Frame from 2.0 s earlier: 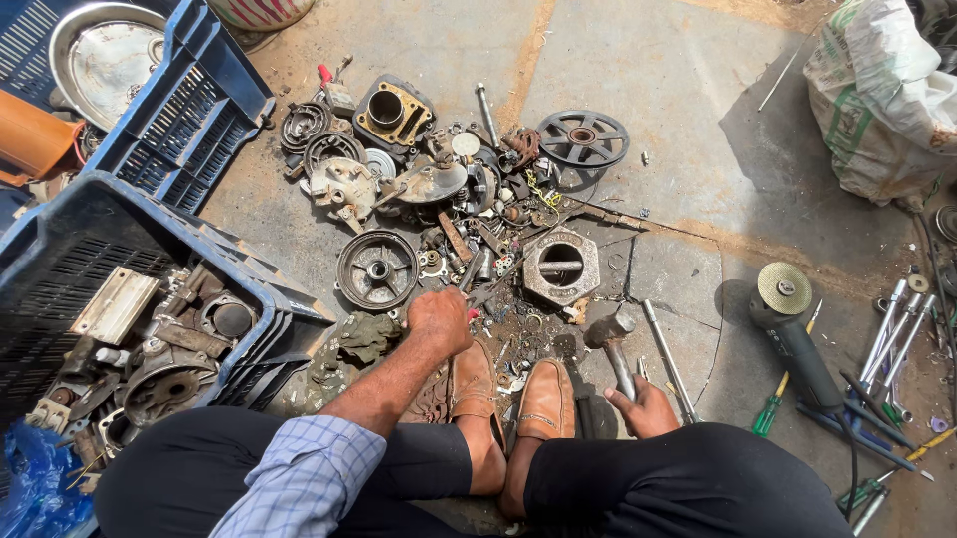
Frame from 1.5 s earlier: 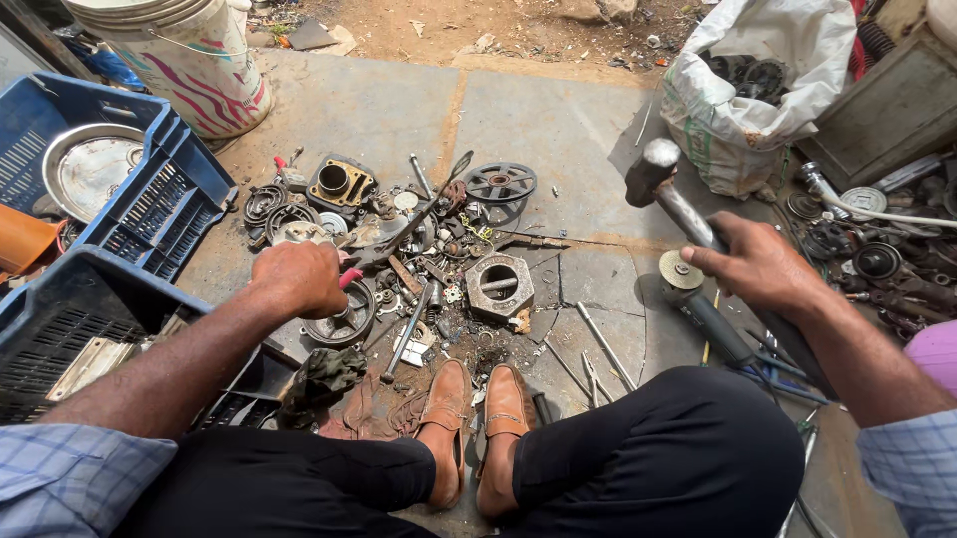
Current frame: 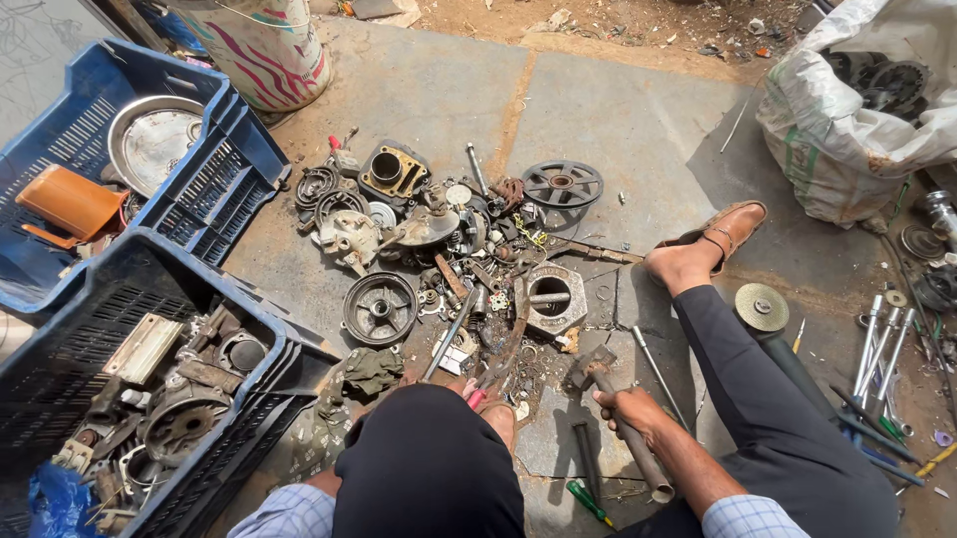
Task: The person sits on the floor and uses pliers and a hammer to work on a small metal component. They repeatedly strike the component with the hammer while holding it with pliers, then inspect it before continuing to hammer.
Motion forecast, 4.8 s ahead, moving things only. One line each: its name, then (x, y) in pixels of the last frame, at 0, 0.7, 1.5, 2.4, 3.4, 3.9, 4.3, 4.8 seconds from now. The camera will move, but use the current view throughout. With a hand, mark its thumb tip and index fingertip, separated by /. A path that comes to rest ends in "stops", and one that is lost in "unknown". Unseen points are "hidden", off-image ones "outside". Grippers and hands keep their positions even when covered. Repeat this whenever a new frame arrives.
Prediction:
steel-handled hammer: (616, 411) (583, 430) (550, 422) stops
red-handled pliers: (481, 389) (488, 360) (500, 378) (485, 373) (483, 378) (485, 379) (486, 372) (484, 365)
rusty scissor blade with loop handle: (519, 317) (517, 308) (555, 308) (561, 320) (543, 317) (542, 316) (542, 314) (552, 311)
left hand: (486, 396)/(471, 380) (482, 383)/(469, 373) (488, 398)/(476, 373) (469, 411)/(465, 372) (472, 399)/(460, 368) (471, 409)/(461, 373) (468, 401)/(462, 367) (467, 391)/(463, 352)
right hand: (589, 393)/(601, 411) (575, 416)/(569, 435) (551, 331)/(575, 326) (550, 320)/(557, 323) (529, 320)/(546, 322) (528, 321)/(545, 321) (526, 320)/(545, 320) (539, 314)/(552, 318)

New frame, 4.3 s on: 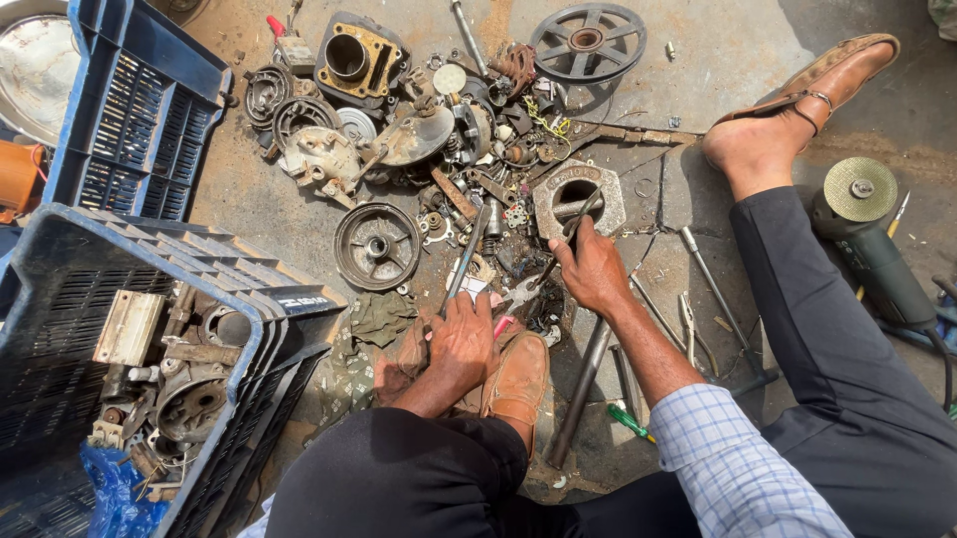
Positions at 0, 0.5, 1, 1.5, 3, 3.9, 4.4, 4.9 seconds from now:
steel-handled hammer: (589, 366) (589, 366) (589, 373) (596, 361) (594, 245) (591, 221) (591, 211) (595, 233)
red-handled pliers: (510, 306) (507, 300) (497, 277) (497, 265) (492, 252) stops
rusty scissor blade with loop handle: (571, 232) (585, 226) (561, 206) (547, 204) (538, 202) (535, 210) stops
left hand: (493, 341)/(482, 304) (490, 332)/(481, 288) (478, 298)/(463, 273) (484, 283)/(464, 262) stops
right hand: (552, 242)/(576, 237) (567, 231)/(584, 231) (588, 317)/(603, 314) (571, 381)/(595, 384) (605, 248)/(611, 260) (610, 243)/(616, 257) (615, 237)/(620, 253) (609, 242)/(614, 266)

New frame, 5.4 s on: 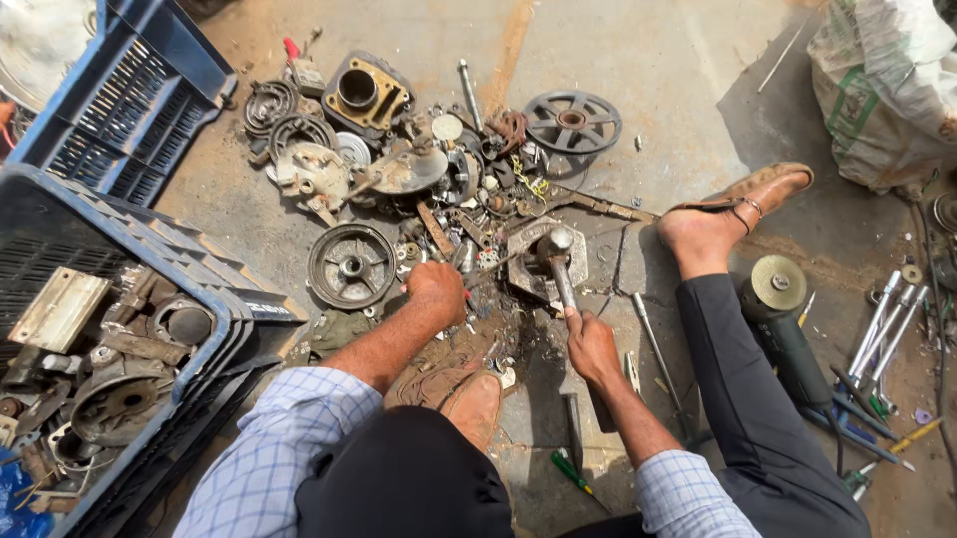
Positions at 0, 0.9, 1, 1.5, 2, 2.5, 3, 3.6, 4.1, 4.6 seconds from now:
steel-handled hammer: (568, 299) (578, 271) (588, 268) (585, 258) (573, 322) (575, 266) (582, 371) (580, 379) (595, 398) (595, 398)
red-handled pliers: (465, 287) (461, 287) (461, 285) (457, 286) (460, 284) (458, 285) (458, 291) (495, 329) (499, 346) (501, 342)
rusty scissor blade with loop handle: (511, 257) (510, 255) (510, 255) (509, 250) (515, 247) (508, 250) (519, 238) (600, 238) (624, 284) (613, 322)
left hand: (460, 308)/(433, 285) (453, 314)/(423, 294) (451, 312)/(425, 294) (450, 307)/(425, 293) (462, 305)/(430, 292) (451, 310)/(425, 290) (452, 311)/(434, 292) (481, 368)/(491, 318) (487, 375)/(492, 326) (478, 366)/(490, 313)
right hand: (570, 302)/(570, 325) (582, 296)/(582, 311) (586, 294)/(590, 307) (587, 286)/(588, 300) (578, 329)/(569, 358) (569, 282)/(574, 293) (558, 371)/(565, 388) (554, 395)/(572, 410) (642, 327)/(647, 299) (637, 321)/(639, 321)

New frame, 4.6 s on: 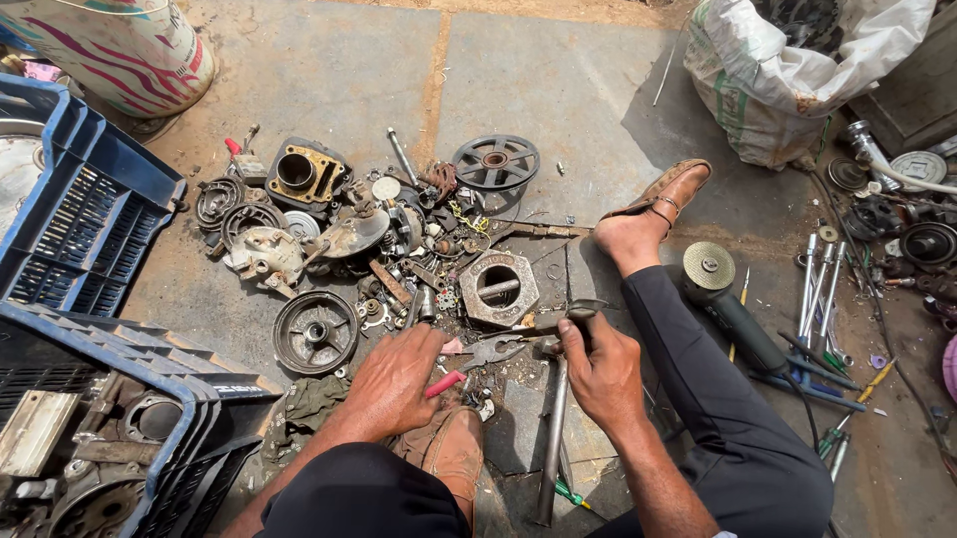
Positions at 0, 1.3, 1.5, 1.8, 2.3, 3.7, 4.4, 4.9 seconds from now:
red-handled pliers: (456, 369) (412, 363) (409, 372) (410, 379) (414, 314) (429, 271) (434, 284) (424, 274)
rusty scissor blade with loop handle: (546, 327) (468, 356) (465, 344) (462, 335) (490, 339) (487, 339) (483, 355) (478, 346)
left hand: (439, 397)/(440, 344) (426, 388)/(428, 362) (424, 397)/(426, 371) (424, 397)/(424, 375) (443, 333)/(443, 316) (481, 297)/(459, 279) (478, 320)/(475, 300) (470, 298)/(459, 299)
right hand: (565, 321)/(570, 322) (516, 362)/(520, 359) (475, 361)/(491, 357) (469, 365)/(481, 366) (502, 361)/(486, 356) (508, 371)/(477, 381) (508, 385)/(485, 376) (510, 383)/(502, 367)

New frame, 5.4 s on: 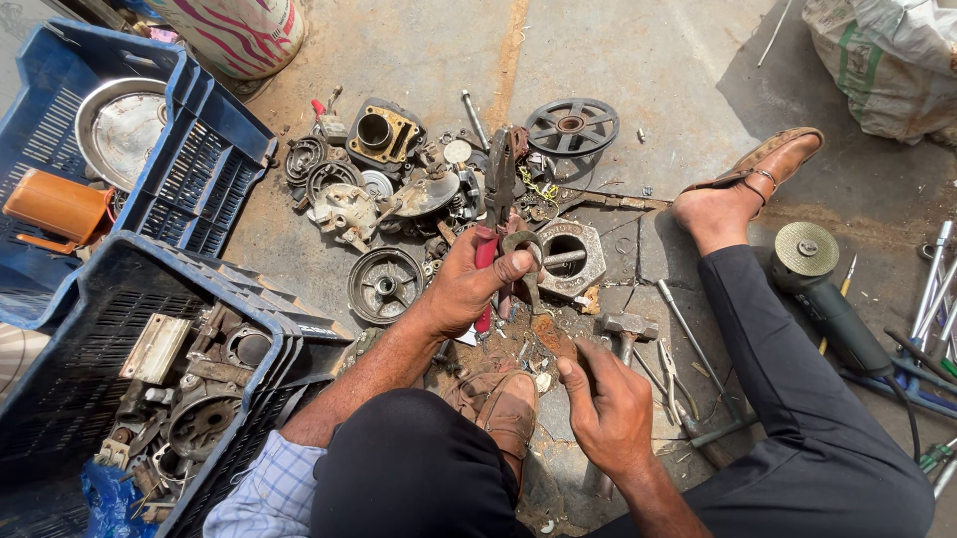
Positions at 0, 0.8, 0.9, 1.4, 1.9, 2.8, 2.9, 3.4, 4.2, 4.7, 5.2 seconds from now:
steel-handled hammer: (624, 359) (624, 359) (624, 359) (624, 359) (624, 359) (624, 359) (624, 359) (624, 359) (624, 359) (612, 370) (573, 316)
red-handled pliers: (490, 239) (474, 232) (474, 231) (473, 234) (475, 240) (518, 291) (519, 299) (492, 361) stops
rusty scissor blade with loop handle: (541, 311) (558, 297) (559, 295) (555, 298) (580, 287) (604, 267) (604, 274) (566, 286) (538, 263) stops
left hand: (527, 256)/(530, 252) (512, 267)/(504, 243) (513, 268)/(506, 245) (512, 272)/(503, 250) (501, 271)/(503, 250) (509, 330)/(528, 308) (504, 337)/(520, 316) (495, 385)/(499, 363) (487, 393)/(488, 373) (494, 384)/(489, 360) (500, 383)/(495, 354)
right hand: (565, 362)/(572, 343) (579, 346)/(597, 323) (580, 348)/(601, 323) (576, 351)/(602, 326) (585, 344)/(574, 330) (609, 324)/(600, 302) (599, 323)/(606, 300) (554, 286)/(564, 285) (569, 321)/(584, 320) (616, 378)/(636, 388) (596, 382)/(611, 382)

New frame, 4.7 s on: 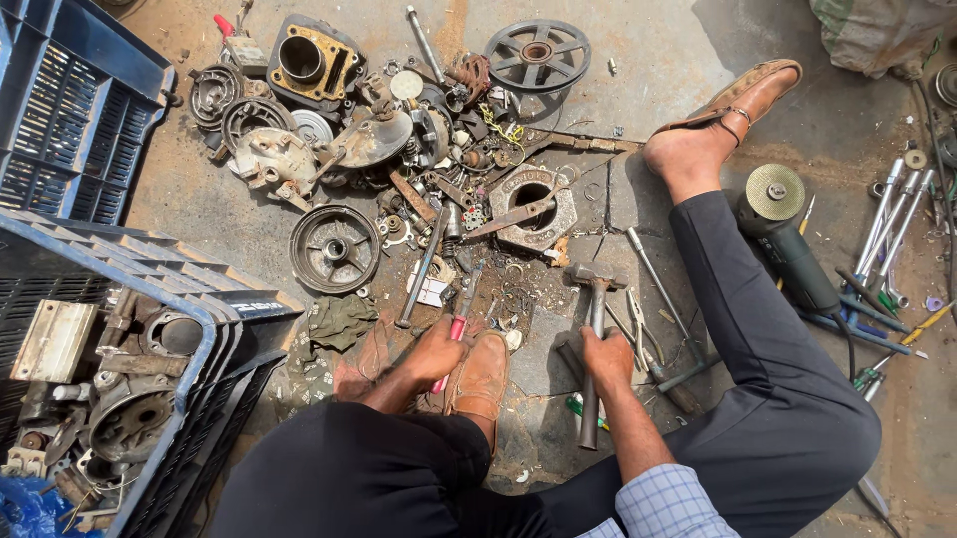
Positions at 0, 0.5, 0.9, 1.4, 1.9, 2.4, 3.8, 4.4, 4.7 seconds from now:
steel-handled hammer: (595, 336) (571, 297) (552, 226) (562, 260) (528, 259) (557, 323) (594, 184) (558, 269) (569, 330)
red-handled pliers: (456, 327) (459, 323) (449, 318) (445, 325) (442, 326) (444, 324) (428, 317) stops
rusty scissor blade with loop handle: (513, 218) (513, 218) (513, 218) (513, 218) (513, 218) (513, 218) (518, 224) (506, 182) (516, 209)
left hand: (463, 345)/(455, 318) (470, 345)/(462, 313) (460, 338)/(448, 305) (467, 334)/(457, 311) (461, 341)/(446, 322) (461, 334)/(450, 317) (482, 240)/(469, 237) (439, 323)/(429, 312) (488, 204)/(507, 172)
right hand: (584, 327)/(602, 335) (569, 338)/(583, 337) (581, 266)/(594, 280) (597, 269)/(595, 294) (558, 268)/(575, 282) (552, 329)/(552, 351) (633, 283)/(625, 298) (578, 280)/(593, 297) (586, 355)/(580, 384)

